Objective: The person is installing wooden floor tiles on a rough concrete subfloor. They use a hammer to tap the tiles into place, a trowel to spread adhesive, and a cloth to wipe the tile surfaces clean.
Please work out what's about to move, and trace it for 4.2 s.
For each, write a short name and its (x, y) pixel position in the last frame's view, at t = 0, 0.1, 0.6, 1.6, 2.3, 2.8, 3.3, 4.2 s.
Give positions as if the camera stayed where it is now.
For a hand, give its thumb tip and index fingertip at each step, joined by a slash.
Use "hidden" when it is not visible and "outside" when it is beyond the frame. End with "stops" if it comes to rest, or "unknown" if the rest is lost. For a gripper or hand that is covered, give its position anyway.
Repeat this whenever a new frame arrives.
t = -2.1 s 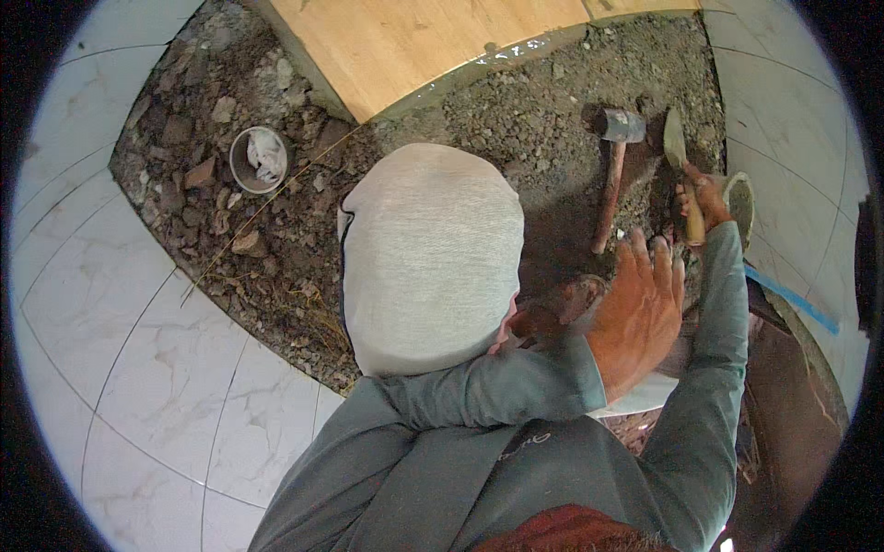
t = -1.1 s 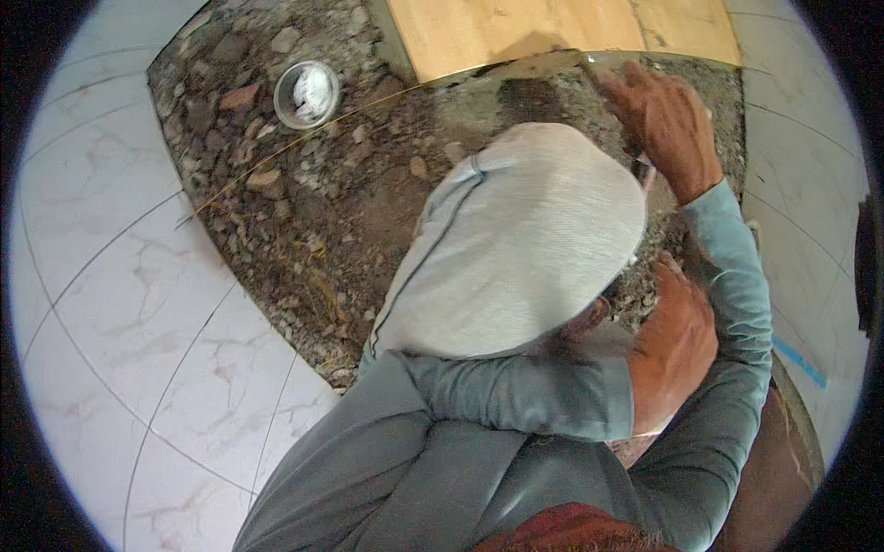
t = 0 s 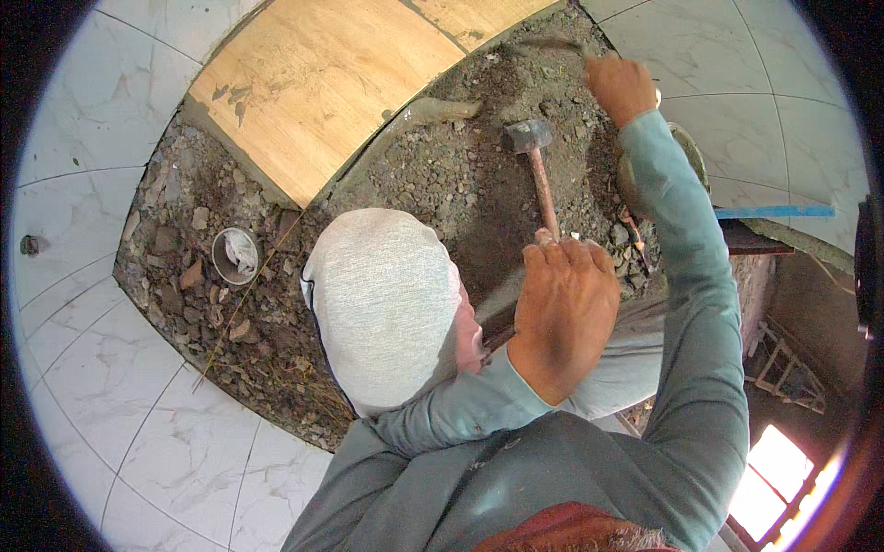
metal trowel with wooden handle: (559, 46) (565, 31) (572, 30) (575, 21) (469, 104) (388, 176) (304, 233) hidden
left hand: (591, 275)/(581, 247) (594, 276)/(583, 248) (592, 278)/(574, 242) (591, 266)/(577, 227) (602, 286)/(590, 261) (621, 299)/(607, 267) (624, 281)/(607, 255) (596, 286)/(583, 248)
right hand: (587, 71)/(591, 68) (583, 52)/(589, 57) (597, 63)/(602, 59) (598, 67)/(599, 57) (530, 158)/(531, 134) (491, 210)/(487, 179) (491, 235)/(482, 204) (527, 242)/(523, 209)

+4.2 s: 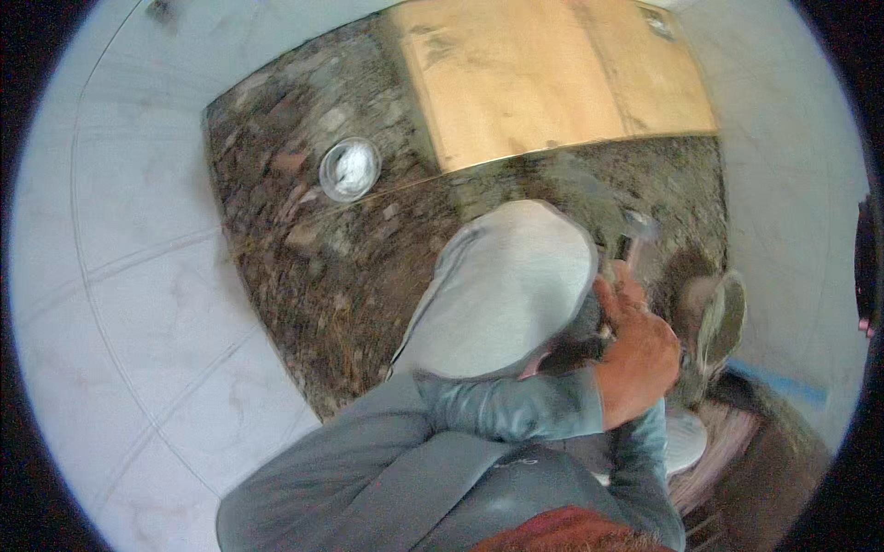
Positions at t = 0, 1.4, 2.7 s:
metal trowel with wooden handle: hidden (679, 338) (660, 289)
left hand: (649, 362)/(651, 330) (597, 296)/(596, 267) (615, 333)/(628, 298)
right hand: (604, 307)/(614, 280) (661, 368)/(670, 361) (638, 394)/(631, 393)

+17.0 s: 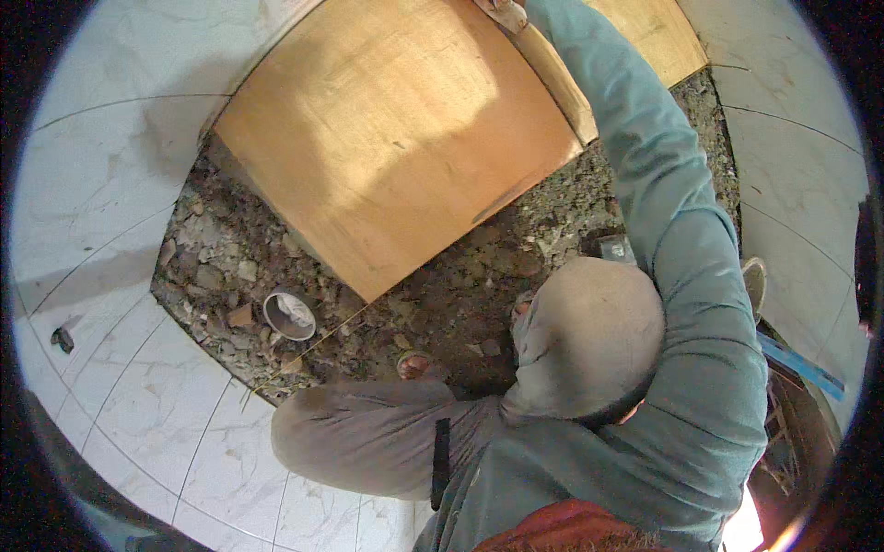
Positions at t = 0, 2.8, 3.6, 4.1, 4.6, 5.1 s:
metal trowel with wooden handle: hidden (645, 285) (645, 285) (665, 263) (579, 1) outside
dirty wiping cloth: (506, 14) (634, 112) hidden hidden hidden hidden
right hand: outside (633, 156)/(640, 127) (642, 369)/(647, 364) (656, 308)/(666, 304) (628, 66)/(634, 34) outside

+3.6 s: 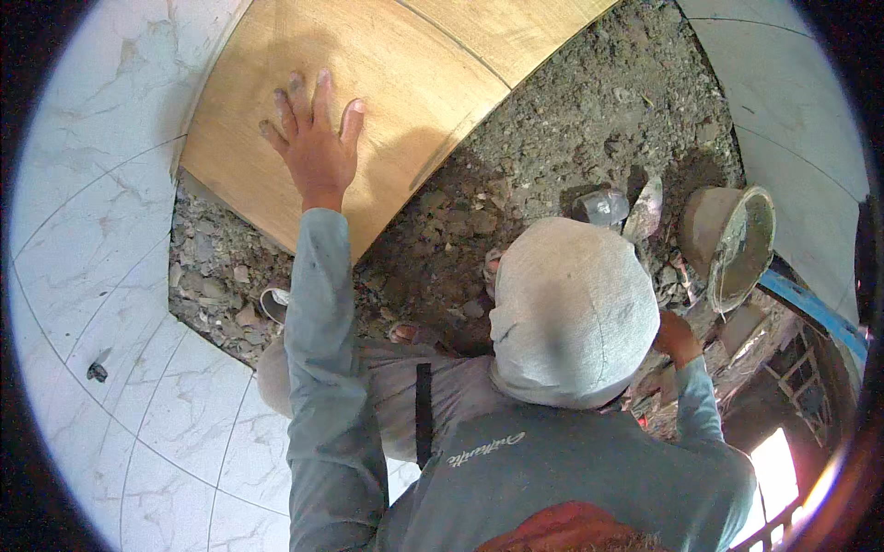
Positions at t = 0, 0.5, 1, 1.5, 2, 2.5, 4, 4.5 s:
metal trowel with wooden handle: (644, 217) (656, 201) outside hidden outside hidden outside outside
right hand: (646, 318)/(653, 313) (649, 252)/(663, 246) outside outside outside outside outside outside

